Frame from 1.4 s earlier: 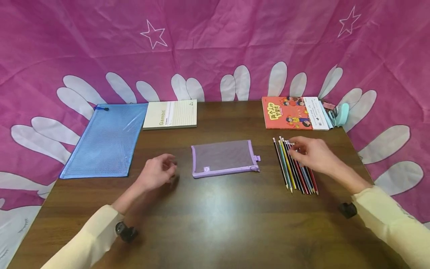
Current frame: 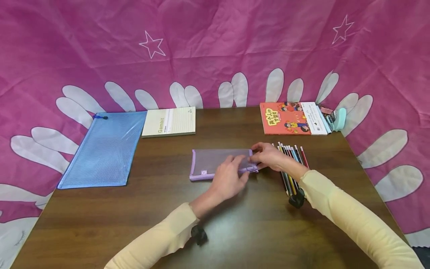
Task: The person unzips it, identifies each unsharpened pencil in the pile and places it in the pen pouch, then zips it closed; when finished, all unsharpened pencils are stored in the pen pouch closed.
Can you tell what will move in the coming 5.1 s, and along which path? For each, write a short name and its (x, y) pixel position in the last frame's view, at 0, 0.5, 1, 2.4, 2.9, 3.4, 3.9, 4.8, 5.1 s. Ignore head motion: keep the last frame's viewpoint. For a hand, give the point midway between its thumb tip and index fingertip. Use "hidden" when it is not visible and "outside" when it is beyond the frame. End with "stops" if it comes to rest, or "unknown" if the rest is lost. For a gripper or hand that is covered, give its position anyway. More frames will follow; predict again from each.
purple mesh pen pouch: (222, 163) (222, 164) (222, 164) (222, 165) (228, 162) (233, 160) (229, 162) stops
left hand: (245, 167) (252, 172) (254, 175) (250, 174) (226, 177) (197, 178) (193, 183) (227, 177) (227, 175)
right hand: (248, 155) (249, 155) (249, 155) (249, 158) (253, 156) (259, 154) (254, 155) (249, 153) (255, 148)

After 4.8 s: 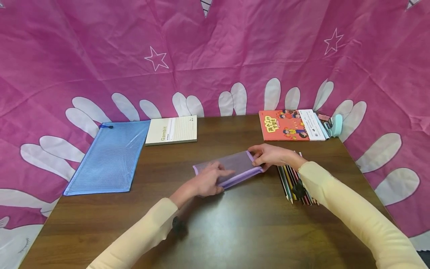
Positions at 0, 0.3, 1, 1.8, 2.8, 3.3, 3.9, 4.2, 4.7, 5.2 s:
purple mesh pen pouch: (229, 167) (228, 168) (226, 165) (223, 167) (223, 167) (222, 166) stops
yellow pencil: (288, 178) (288, 178) (288, 178) (288, 178) (286, 169) (272, 159) (245, 156) (234, 162) (227, 160) (223, 157)
left hand: (227, 181) (227, 179) (220, 170) (219, 169) (218, 167) (218, 165) (218, 163) (218, 163) (218, 161) (216, 159)
right hand: (249, 158) (254, 153) (284, 163) (281, 163) (279, 160) (270, 149) (248, 147) (237, 153) (228, 158) (226, 155)

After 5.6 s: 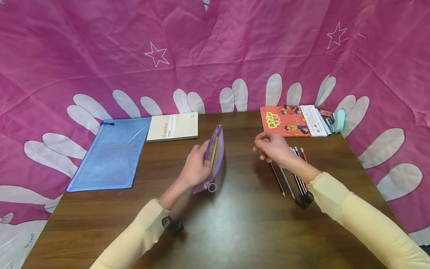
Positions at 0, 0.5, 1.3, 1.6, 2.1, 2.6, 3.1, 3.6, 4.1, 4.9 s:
purple mesh pen pouch: (214, 159) (215, 160) (223, 162) stops
dark striped pencil: (292, 170) (292, 170) (292, 170) (292, 172) (289, 171) (287, 169) (272, 157) (248, 151) (233, 154) (225, 159)
left hand: (206, 150) (207, 151) (216, 156) stops
right hand: (254, 142) (288, 153) (286, 159) (284, 158) (282, 158) (281, 155) (271, 144) (250, 137) (235, 141) (229, 150)

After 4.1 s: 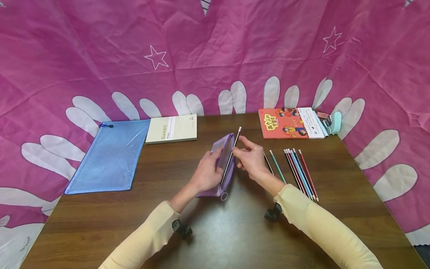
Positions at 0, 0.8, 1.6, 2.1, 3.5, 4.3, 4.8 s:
dark striped pencil: (294, 173) (294, 173) (294, 173) (294, 173) (290, 175) (268, 161) (244, 155)
right hand: (234, 142) (228, 151) (269, 144) (288, 156) (283, 164) (270, 149) (248, 143)

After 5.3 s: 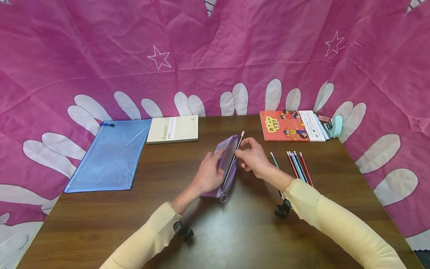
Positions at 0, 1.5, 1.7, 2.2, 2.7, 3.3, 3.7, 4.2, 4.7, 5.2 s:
red striped pencil: (296, 170) (296, 170) (296, 170) (296, 170) (298, 177) (295, 176) (283, 165) (258, 155) (238, 158) (231, 160)
right hand: (236, 150) (275, 154) (287, 160) (291, 167) (287, 168) (285, 165) (278, 155) (259, 145) (239, 150) (231, 157)

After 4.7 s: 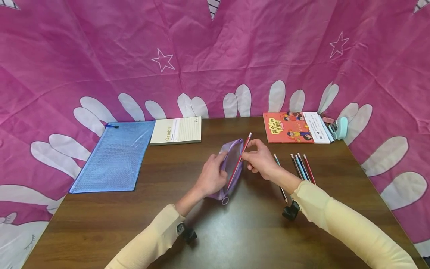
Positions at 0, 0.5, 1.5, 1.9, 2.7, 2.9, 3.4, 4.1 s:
dark striped pencil: (298, 172) (298, 172) (298, 172) (298, 172) (299, 179) (297, 179) (288, 173) (252, 161)
right hand: (242, 151) (234, 159) (269, 152) (291, 161) (294, 168) (293, 169) (288, 164) (260, 150)

